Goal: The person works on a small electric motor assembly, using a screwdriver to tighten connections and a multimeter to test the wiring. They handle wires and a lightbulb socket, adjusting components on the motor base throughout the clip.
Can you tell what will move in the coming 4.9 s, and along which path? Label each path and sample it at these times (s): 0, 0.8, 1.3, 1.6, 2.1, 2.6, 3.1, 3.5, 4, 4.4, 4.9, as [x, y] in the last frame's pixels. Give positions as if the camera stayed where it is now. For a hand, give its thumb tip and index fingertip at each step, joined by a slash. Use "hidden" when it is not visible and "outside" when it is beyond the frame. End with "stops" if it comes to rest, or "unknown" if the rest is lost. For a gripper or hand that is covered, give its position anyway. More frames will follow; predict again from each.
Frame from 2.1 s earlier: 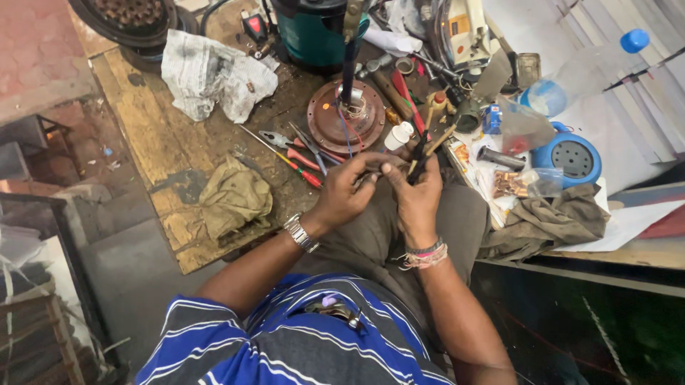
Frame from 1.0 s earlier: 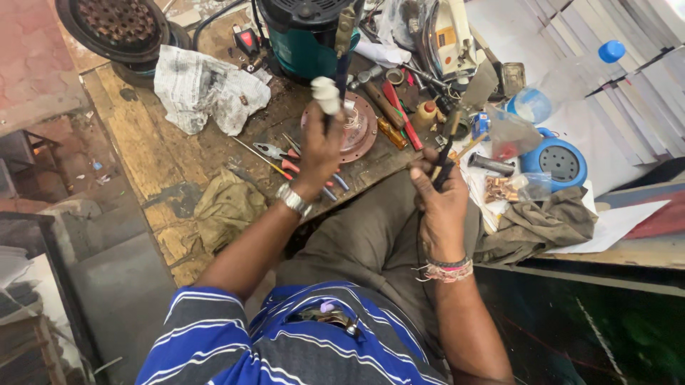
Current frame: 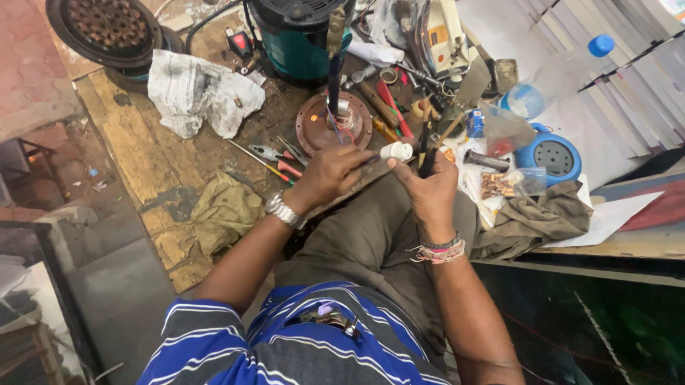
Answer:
pink-brown fan motor with rod: [332, 123] [346, 130] [359, 127] [366, 128] [374, 139] [372, 135] [378, 133] [378, 135] [378, 136] stops
white bulb socket adapter: [396, 152] [372, 81] [370, 83] [372, 77] [383, 83] [380, 83] [382, 82] [384, 86] [387, 89] stops
pair of test probes with black leads: [430, 142] [443, 152] [448, 138] [465, 135] [460, 120] [451, 103] [450, 100] [445, 102] [443, 100] [440, 101] [438, 103]
left hand: [363, 169]/[373, 151] [362, 92]/[363, 69] [371, 97]/[365, 77] [373, 93]/[371, 69] [368, 91]/[387, 68] [365, 89]/[383, 69] [370, 87]/[385, 69] [370, 91]/[389, 69] [374, 94]/[391, 74] stops
right hand: [389, 162]/[402, 144] [423, 167]/[425, 156] [442, 154]/[449, 137] [455, 148]/[473, 125] [460, 136]/[467, 115] [465, 125]/[463, 105] [466, 121]/[461, 102] [462, 119]/[457, 98] [460, 120]/[454, 98] [456, 120]/[452, 100] [452, 120]/[449, 104]

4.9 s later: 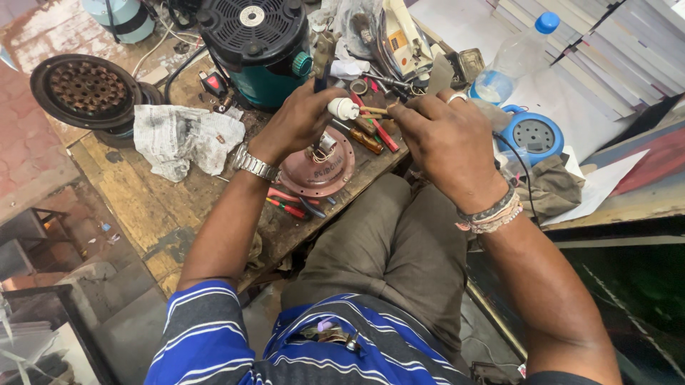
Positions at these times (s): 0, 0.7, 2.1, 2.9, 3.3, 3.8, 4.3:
pink-brown fan motor with rod: [318, 160] [318, 161] [327, 147] [325, 148] [326, 147] [332, 146] [345, 154]
white bulb socket adapter: [344, 109] [343, 111] [347, 94] [346, 93] [345, 92] [346, 94] [317, 108]
pair of test probes with black leads: hidden hidden [366, 124] [362, 136] [365, 139] [451, 117] [401, 125]
left hand: [333, 114]/[345, 94] [333, 113]/[345, 94] [327, 93]/[348, 73] [327, 90]/[347, 72] [327, 89]/[347, 72] [328, 90]/[350, 73] [324, 90]/[345, 78]
right hand: [398, 125]/[392, 111] [397, 125]/[392, 110] [407, 115]/[398, 99] [406, 115]/[399, 99] [405, 113]/[400, 100] [412, 119]/[406, 101] [438, 148]/[443, 119]

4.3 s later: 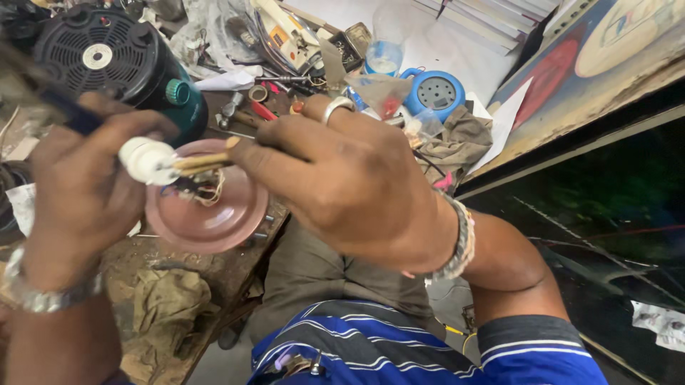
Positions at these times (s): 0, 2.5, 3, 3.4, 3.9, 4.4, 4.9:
pink-brown fan motor with rod: [207, 196] [210, 226] [199, 208] [176, 190] [128, 199] [122, 202] [155, 192]
white bulb socket adapter: [149, 161] hidden [104, 158] [120, 129] [81, 132] [73, 131] [100, 111]
pair of test probes with black leads: [212, 161] hidden [438, 141] [413, 115] [395, 111] stops
wooden-handled hammer: [248, 119] [248, 119] [248, 119] [248, 119] [248, 119] [214, 120] [301, 124]
left hand: [152, 139]/[162, 120] [195, 138]/[214, 119] [108, 150]/[127, 138] [85, 133]/[103, 127] [61, 137]/[74, 122] [57, 134]/[67, 119] [81, 114]/[96, 108]

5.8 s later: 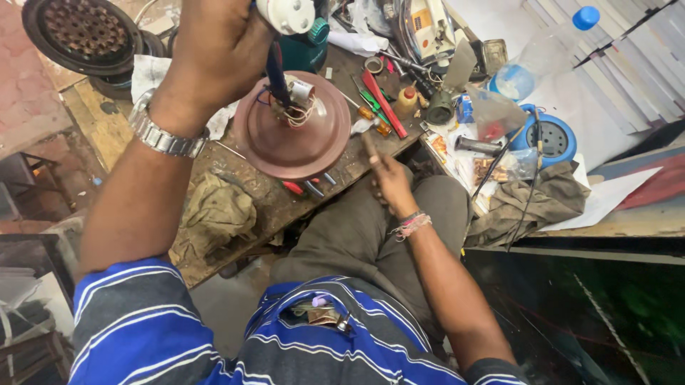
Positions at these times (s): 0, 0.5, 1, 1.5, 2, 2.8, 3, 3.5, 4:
pink-brown fan motor with rod: [292, 123] [272, 154] [326, 142] [299, 175] [308, 124] [332, 125] [346, 154] [327, 109] [327, 112]
white bulb socket adapter: [287, 13] [325, 47] [333, 44] [310, 46] [316, 26] [354, 42] [391, 73] [353, 32] [348, 17]
wooden-handled hammer: [371, 150] [419, 125] [430, 114] [423, 128] [461, 101] [382, 111] [385, 118] [391, 136] [391, 136]
left hand: [262, 6]/[282, 11] [283, 27]/[312, 24] [338, 33]/[350, 39] [317, 47]/[334, 45] [300, 11]/[321, 17] [356, 36]/[372, 16] [390, 54]/[410, 40] [322, 13]/[358, 1] [320, 6]/[348, 6]
right hand: [376, 159]/[372, 157] [421, 145]/[412, 148] [435, 130]/[426, 138] [425, 146]/[417, 157] [449, 124]/[441, 132] [382, 106]/[364, 103] [362, 97]/[352, 97] [380, 226]/[375, 225] [384, 213]/[381, 212]

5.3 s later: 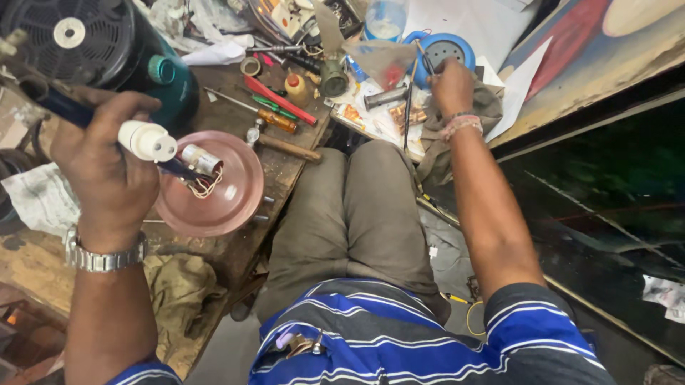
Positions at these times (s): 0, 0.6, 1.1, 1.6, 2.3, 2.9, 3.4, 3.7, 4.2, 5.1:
pink-brown fan motor with rod: [209, 183] [223, 194] [238, 183] [232, 178] [224, 172] [192, 197] [191, 195] [188, 198] [184, 203] [184, 210]
white bulb socket adapter: [148, 141] [160, 148] [153, 135] [158, 120] [163, 102] [167, 111] [170, 109] [170, 109] [170, 111] [162, 113]
pair of test probes with black leads: [423, 66] [418, 88] outside outside [666, 241] [133, 228] [56, 267] [9, 278] outside [0, 272]
left hand: [138, 117]/[147, 111] [153, 126]/[162, 118] [187, 116]/[192, 101] unknown
right hand: [432, 78]/[443, 70] [411, 101]/[424, 94] [574, 229]/[563, 216] outside [625, 221]/[647, 200] [286, 131]/[298, 117] [264, 145]/[254, 124] [266, 147]/[231, 135] [256, 145]/[222, 144] [251, 141]/[224, 133]

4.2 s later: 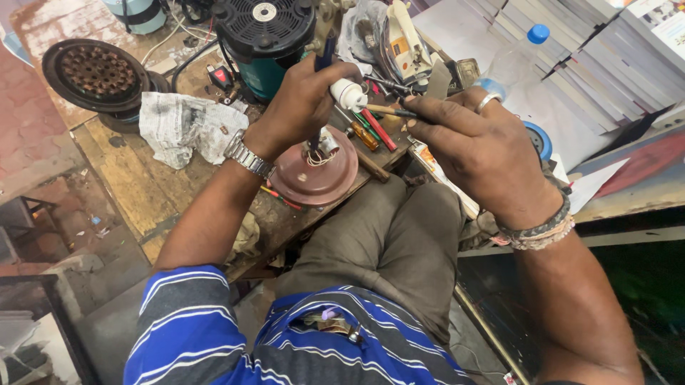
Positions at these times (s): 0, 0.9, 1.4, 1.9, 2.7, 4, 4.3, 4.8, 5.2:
pink-brown fan motor with rod: [315, 164] [314, 168] [318, 170] [320, 167] [320, 166] [342, 173] [331, 177] [303, 176] [299, 175]
white bulb socket adapter: [349, 95] [346, 94] [346, 97] [345, 95] [343, 96] [318, 110] [302, 110] [333, 94] [334, 90]
pair of test probes with black leads: [396, 111] [398, 110] [399, 112] [399, 110] [397, 115] [408, 133] [409, 154] [415, 119] [406, 120]
left hand: [331, 88]/[355, 72] [328, 86]/[354, 72] [330, 86]/[357, 75] [337, 83]/[357, 75] [349, 85]/[358, 72] [333, 107]/[350, 81] [325, 106]/[339, 74] [321, 79]/[348, 62] [319, 75]/[349, 59]
right hand: [427, 139]/[413, 126] [423, 135]/[415, 120] [424, 136]/[415, 119] [425, 134]/[418, 118] [423, 138]/[414, 124] [429, 169]/[425, 151] [440, 178]/[420, 153] [439, 150]/[444, 121] [434, 150]/[441, 122]

